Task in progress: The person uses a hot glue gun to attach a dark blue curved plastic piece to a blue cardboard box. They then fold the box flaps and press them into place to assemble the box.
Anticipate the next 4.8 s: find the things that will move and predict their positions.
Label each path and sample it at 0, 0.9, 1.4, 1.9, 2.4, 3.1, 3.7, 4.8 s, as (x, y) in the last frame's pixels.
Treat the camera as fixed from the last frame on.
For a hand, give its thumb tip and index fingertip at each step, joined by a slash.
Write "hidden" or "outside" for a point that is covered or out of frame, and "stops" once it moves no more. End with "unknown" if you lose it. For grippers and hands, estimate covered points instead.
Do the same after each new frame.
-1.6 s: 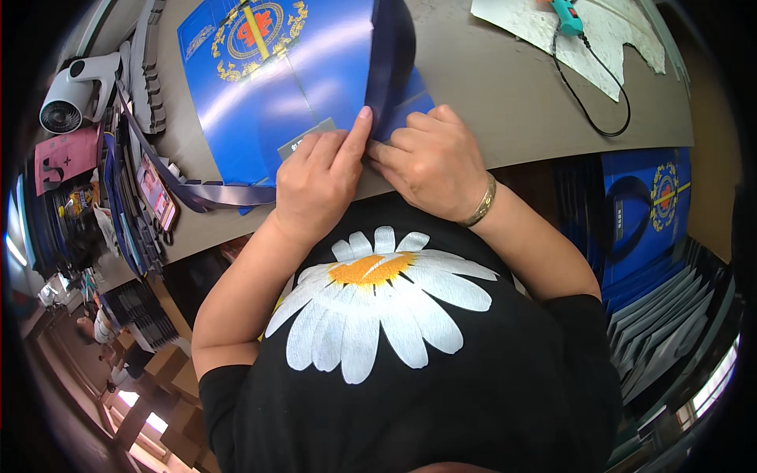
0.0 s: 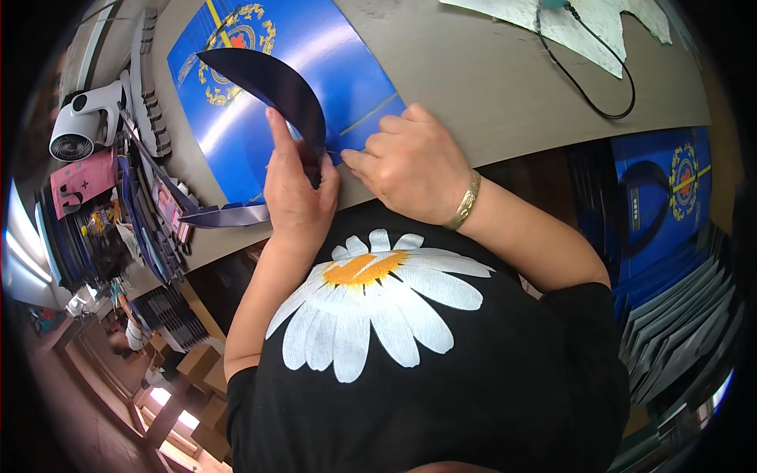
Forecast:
dark blue curved strip with tabs: (313, 160) (316, 164) (312, 164) (309, 153) (309, 164) (306, 172) (323, 186) (330, 186)
left hand: (324, 161)/(268, 109) (323, 171)/(271, 112) (317, 168)/(272, 113) (308, 167)/(271, 110) (306, 171)/(271, 114) (301, 188)/(258, 138) (292, 211)/(272, 179) (288, 216)/(289, 200)
right hand: (361, 168)/(353, 158) (364, 167)/(361, 161) (360, 168)/(355, 159) (359, 169)/(355, 160) (362, 166)/(363, 165) (367, 167)/(368, 168) (386, 182)/(377, 169) (341, 195)/(317, 173)

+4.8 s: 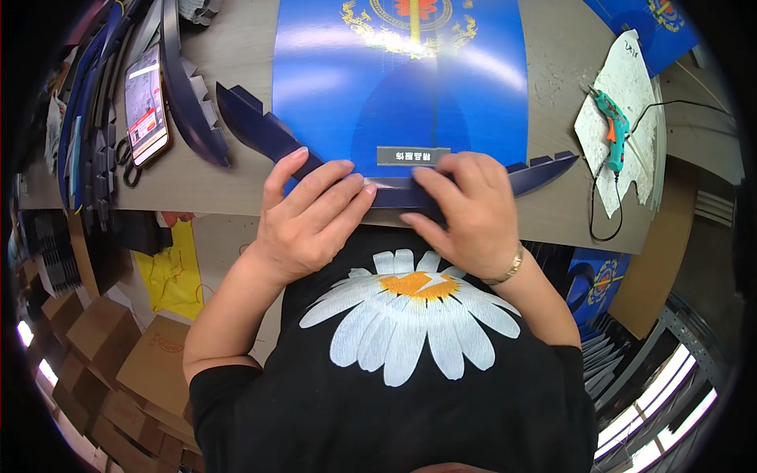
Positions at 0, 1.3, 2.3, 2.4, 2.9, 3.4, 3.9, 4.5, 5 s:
dark blue curved strip with tabs: (396, 193) (639, 188) (485, 138) (484, 138) (497, 143) stops
left hand: (349, 204)/(366, 189) (351, 203)/(365, 178) (406, 173)/(438, 134) (408, 174)/(443, 136) (422, 176)/(453, 131) (365, 163)/(400, 107) (359, 162)/(398, 102) (359, 151)/(385, 117) (360, 152)/(386, 118)
right hand: (420, 212)/(427, 183) (654, 193)/(631, 178) (473, 146)/(500, 132) (474, 146)/(498, 133) (487, 164)/(512, 126) (412, 173)/(423, 162) (422, 182)/(431, 174) (421, 174)/(428, 171) (405, 174)/(413, 167)

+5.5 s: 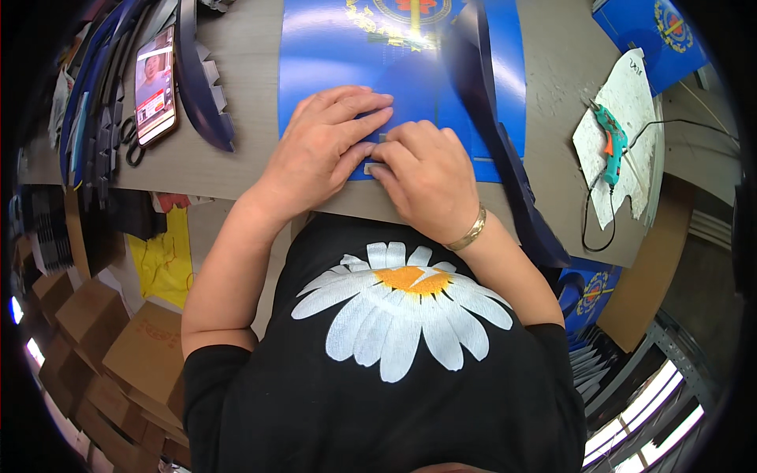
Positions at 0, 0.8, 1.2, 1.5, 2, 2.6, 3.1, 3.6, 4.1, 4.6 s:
right hand: (379, 172)/(386, 161) (374, 176)/(375, 169) (380, 180)/(383, 170) (370, 173)/(376, 169) (381, 181)/(382, 172) (382, 177)/(386, 173) (391, 184)/(391, 179) (401, 181)/(404, 167) (402, 175)/(408, 173) (428, 182)/(435, 168)

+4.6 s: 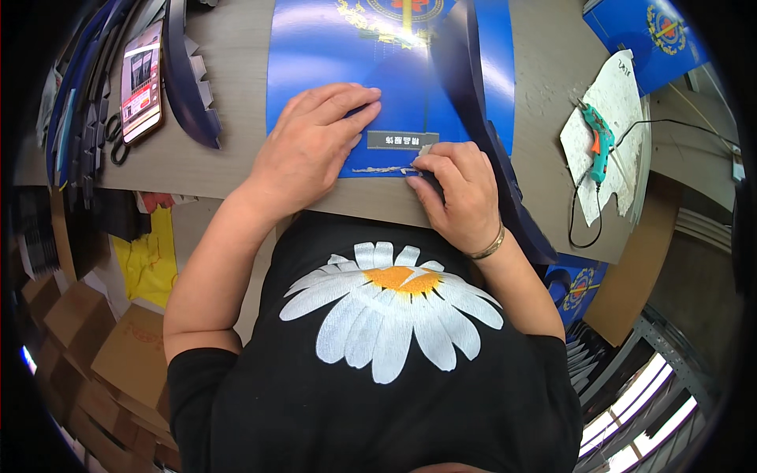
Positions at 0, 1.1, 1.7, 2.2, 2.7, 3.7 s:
right hand: (415, 179)/(422, 165) (429, 172)/(438, 170) (424, 194)/(430, 192) (394, 234)/(393, 235) (415, 252)/(418, 248) (431, 163)/(446, 159)

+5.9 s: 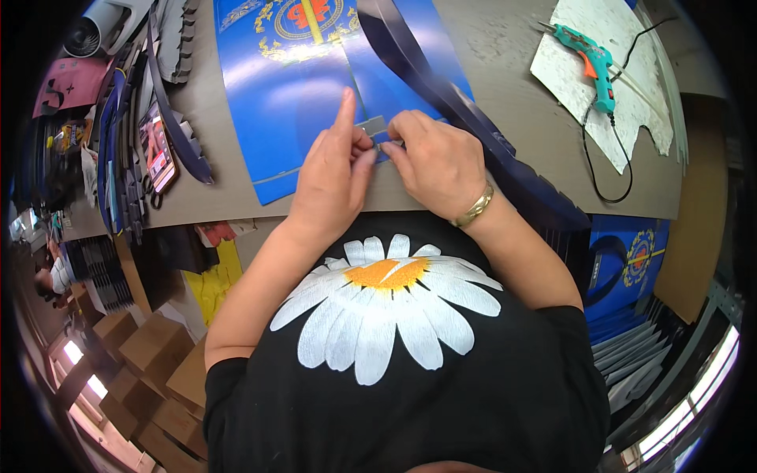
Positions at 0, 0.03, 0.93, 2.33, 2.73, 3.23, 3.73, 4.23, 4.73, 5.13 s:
left hand: (368, 158)/(350, 90) (368, 156)/(351, 89) (370, 158)/(353, 89) (331, 172)/(307, 116) (321, 179)/(290, 119) (359, 166)/(359, 105) (355, 164)/(345, 98) (353, 160)/(358, 100) (357, 166)/(354, 108) (341, 167)/(351, 121)

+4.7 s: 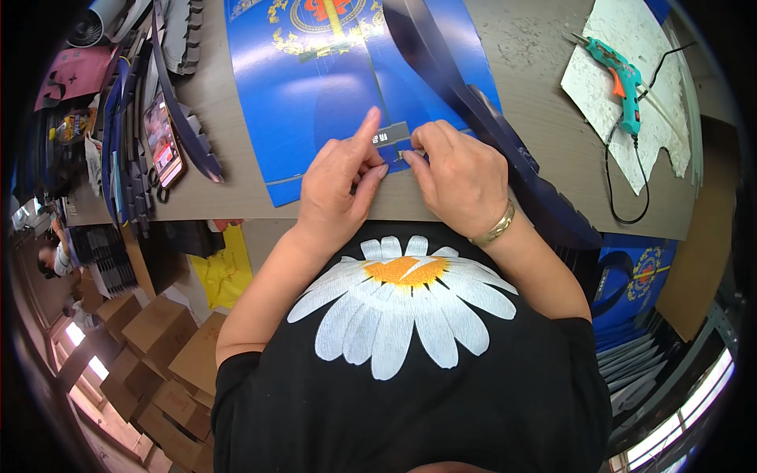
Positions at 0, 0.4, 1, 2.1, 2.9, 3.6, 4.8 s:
blue cardboard box panel with gold emblem: (350, 65) (346, 68) (327, 71) (313, 83) (304, 75) stops
left hand: (375, 169)/(376, 110) (358, 168)/(371, 123) (319, 194)/(280, 147) (335, 185)/(317, 138) (336, 187)/(315, 140) (337, 185)/(315, 137) (347, 181)/(323, 133)

